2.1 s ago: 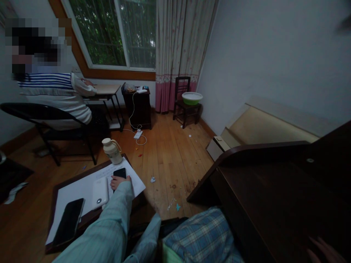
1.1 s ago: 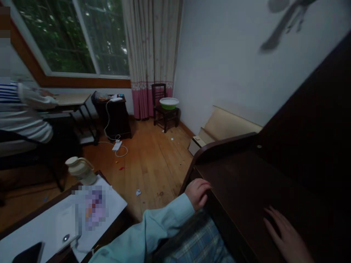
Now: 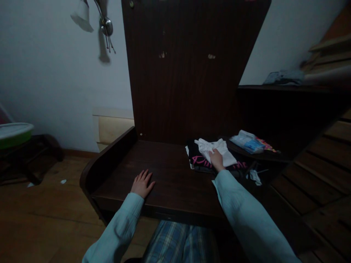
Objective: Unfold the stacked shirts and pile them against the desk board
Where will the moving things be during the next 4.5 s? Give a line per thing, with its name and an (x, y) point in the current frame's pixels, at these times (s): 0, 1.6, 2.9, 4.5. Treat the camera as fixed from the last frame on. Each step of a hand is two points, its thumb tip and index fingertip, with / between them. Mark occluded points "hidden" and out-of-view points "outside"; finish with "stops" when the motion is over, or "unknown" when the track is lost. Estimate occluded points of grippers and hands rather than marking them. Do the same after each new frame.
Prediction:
white shirt: (216, 151) (163, 167) (182, 162) (182, 186)
left hand: (153, 182)/(152, 174) (143, 158)/(137, 150) (162, 129)/(156, 137) (134, 243)/(139, 234)
right hand: (209, 151)/(209, 152) (181, 161)/(180, 164) (213, 120)/(203, 130) (218, 112)/(220, 117)

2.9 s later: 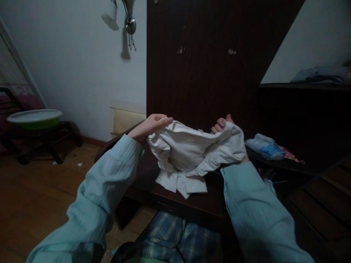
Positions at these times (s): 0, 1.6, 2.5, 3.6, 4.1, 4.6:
white shirt: (189, 153) (184, 176) (147, 141) (154, 138) stops
black shirt with pink lettering: (205, 152) (205, 152) (205, 152) (226, 158) (186, 165) (180, 171)
left hand: (173, 119)/(167, 127) (137, 221)/(142, 216) (146, 156)/(141, 151) (159, 151)/(158, 148) (168, 152)/(168, 152) (175, 155)/(169, 161)
right hand: (227, 114)/(215, 126) (234, 107)/(235, 113) (212, 151)/(216, 148) (244, 160)/(240, 159) (205, 151)/(199, 154) (187, 154)/(188, 158)

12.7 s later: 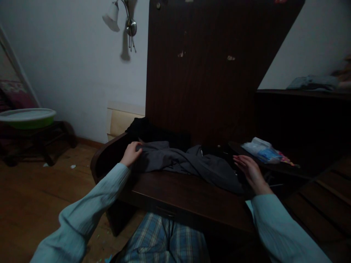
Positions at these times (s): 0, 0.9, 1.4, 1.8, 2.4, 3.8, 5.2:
gray shirt with black lettering: (186, 162) (174, 214) (162, 135) stops
black shirt with yellow and white print: (220, 155) (220, 155) (220, 155) (218, 161) (179, 178) (185, 170) (193, 165)
left hand: (141, 150)/(142, 146) (110, 185)/(115, 174) (141, 151)/(146, 146) (149, 166)/(154, 163) unknown
right hand: (239, 158)/(239, 158) (229, 196)/(223, 188) (212, 151)/(217, 147) (227, 156)/(230, 160) (218, 136)/(221, 131) (221, 143)/(219, 143) (222, 152)/(223, 150)

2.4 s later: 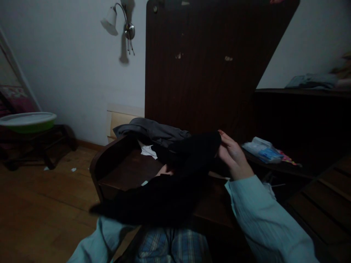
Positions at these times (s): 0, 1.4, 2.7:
black shirt with yellow and white print: hidden (183, 172) (193, 166)
right hand: (217, 136)/(221, 131) (220, 143)/(218, 143) (222, 152)/(223, 150)

